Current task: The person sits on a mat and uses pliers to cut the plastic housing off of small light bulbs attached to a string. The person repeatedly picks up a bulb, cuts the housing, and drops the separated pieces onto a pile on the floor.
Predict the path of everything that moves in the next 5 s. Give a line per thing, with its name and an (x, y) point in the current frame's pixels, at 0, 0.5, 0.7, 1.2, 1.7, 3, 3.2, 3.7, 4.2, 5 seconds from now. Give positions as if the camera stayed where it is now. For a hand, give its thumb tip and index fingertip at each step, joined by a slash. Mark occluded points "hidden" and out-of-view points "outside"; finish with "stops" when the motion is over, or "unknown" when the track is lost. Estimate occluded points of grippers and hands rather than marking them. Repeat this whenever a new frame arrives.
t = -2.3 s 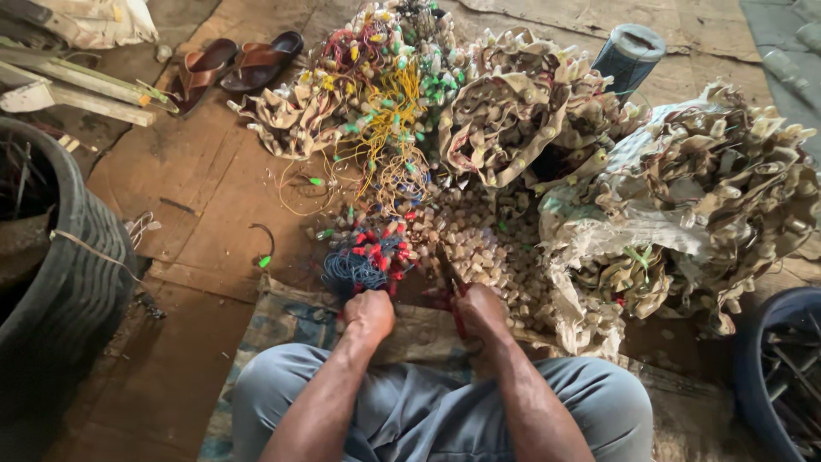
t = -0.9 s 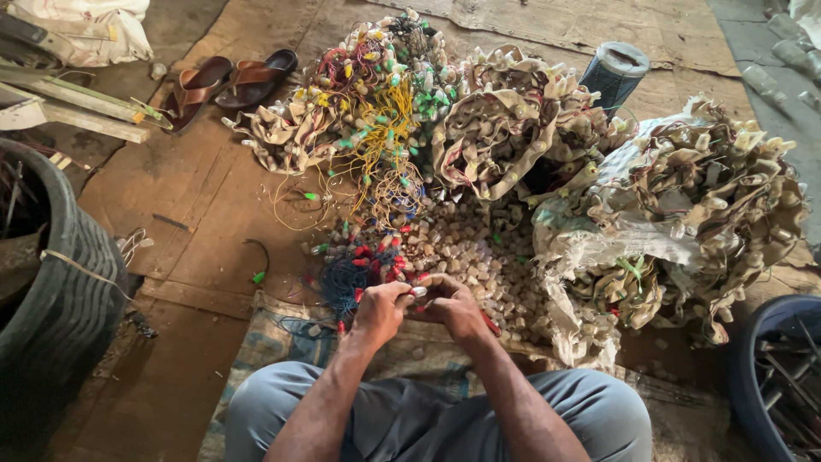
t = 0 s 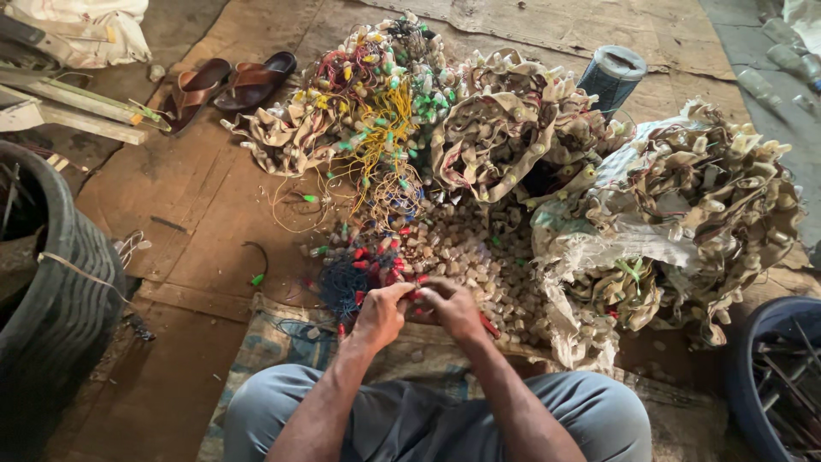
red-handled pliers: (485, 321) (485, 321) (472, 321) (448, 320) (451, 291) (413, 296) (444, 280) (459, 283) (445, 318) (441, 325)
left hand: (408, 300)/(412, 283) (408, 301)/(409, 287) (410, 293)/(410, 287) (399, 277)/(400, 276) (389, 267)/(389, 265) (382, 262)/(381, 259) (384, 264)/(381, 255) (421, 318)/(431, 303) (421, 314)/(429, 292) (415, 307)/(414, 294)
right hand: (428, 291)/(425, 280) (429, 288)/(423, 287) (442, 290)/(441, 285) (458, 313)/(470, 315) (446, 306)/(448, 313) (412, 312)/(421, 320) (437, 293)/(438, 306) (455, 297)/(459, 302) (456, 310)/(468, 306) (428, 294)/(426, 307)

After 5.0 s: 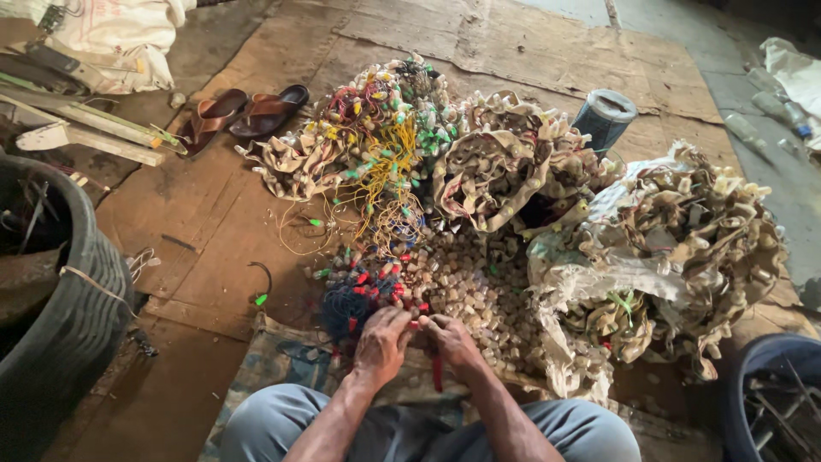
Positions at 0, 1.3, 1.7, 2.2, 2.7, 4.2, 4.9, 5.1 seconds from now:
red-handled pliers: (437, 353) (437, 353) (437, 353) (437, 353) (437, 353) (411, 323) (428, 309) (437, 312)
left hand: (408, 331)/(407, 319) (399, 327)/(407, 318) (400, 325)/(406, 317) (405, 318)/(407, 314) (411, 318)/(408, 307) (382, 295)/(384, 295) (388, 291)/(390, 294) (380, 283)/(387, 288)
right hand: (421, 319)/(419, 332) (421, 318)/(417, 310) (425, 313)/(420, 312) (424, 312)/(421, 303) (428, 301)/(424, 308) (426, 361)/(428, 350) (428, 326)/(432, 338) (438, 325)/(439, 332)

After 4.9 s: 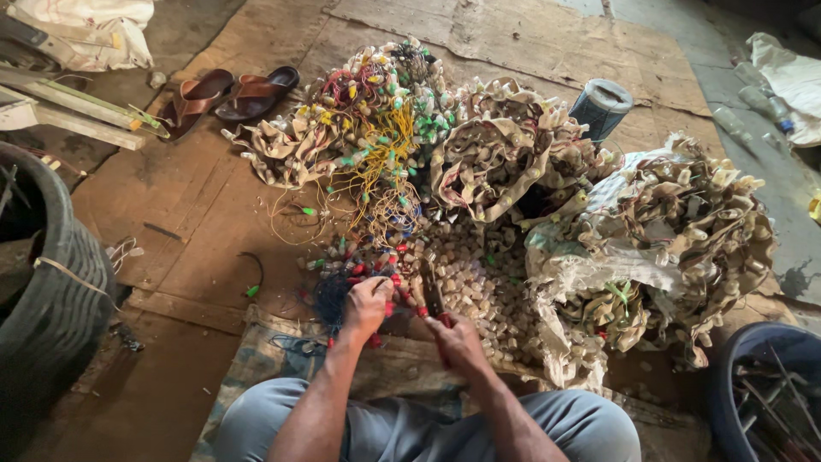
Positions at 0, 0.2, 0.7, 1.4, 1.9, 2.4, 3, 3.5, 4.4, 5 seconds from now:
red-handled pliers: (435, 304) (443, 306) (444, 325) (478, 359) stops
left hand: (388, 283)/(389, 286) (381, 275)/(386, 280) (369, 345)/(370, 345) (380, 321)/(372, 320) (363, 296)/(349, 292) (405, 322)/(409, 312) (400, 326)/(404, 314) (404, 319)/(404, 315) (396, 317)/(402, 307) (398, 322)/(403, 310)
right hand: (429, 319)/(432, 331) (438, 318)/(439, 325) (439, 334)/(448, 337) (384, 345)/(379, 330) (415, 302)/(408, 310) (418, 301)/(412, 318) (418, 313)/(414, 306) (416, 308)/(413, 310) stops

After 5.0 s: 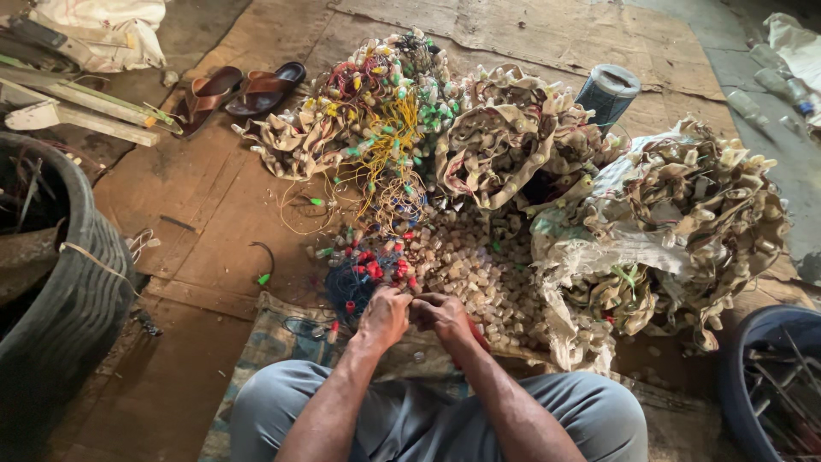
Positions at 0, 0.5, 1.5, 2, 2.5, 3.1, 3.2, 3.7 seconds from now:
red-handled pliers: (473, 332) (473, 332) (421, 302) (406, 311) (406, 303) (439, 281) (437, 283) (444, 295)
left hand: (403, 310)/(408, 298) (405, 303)/(408, 298) (385, 273)/(384, 272) (386, 272)/(384, 268) (386, 272)/(385, 269) (370, 264)/(370, 262) (372, 265)/(371, 262) (315, 243)/(317, 238)
right hand: (418, 299)/(413, 300) (419, 297)/(413, 296) (438, 340)/(427, 314) (429, 352)/(424, 330) (419, 337)/(425, 323) (435, 300)/(436, 317) (438, 301)/(440, 315) (438, 316)/(441, 317)

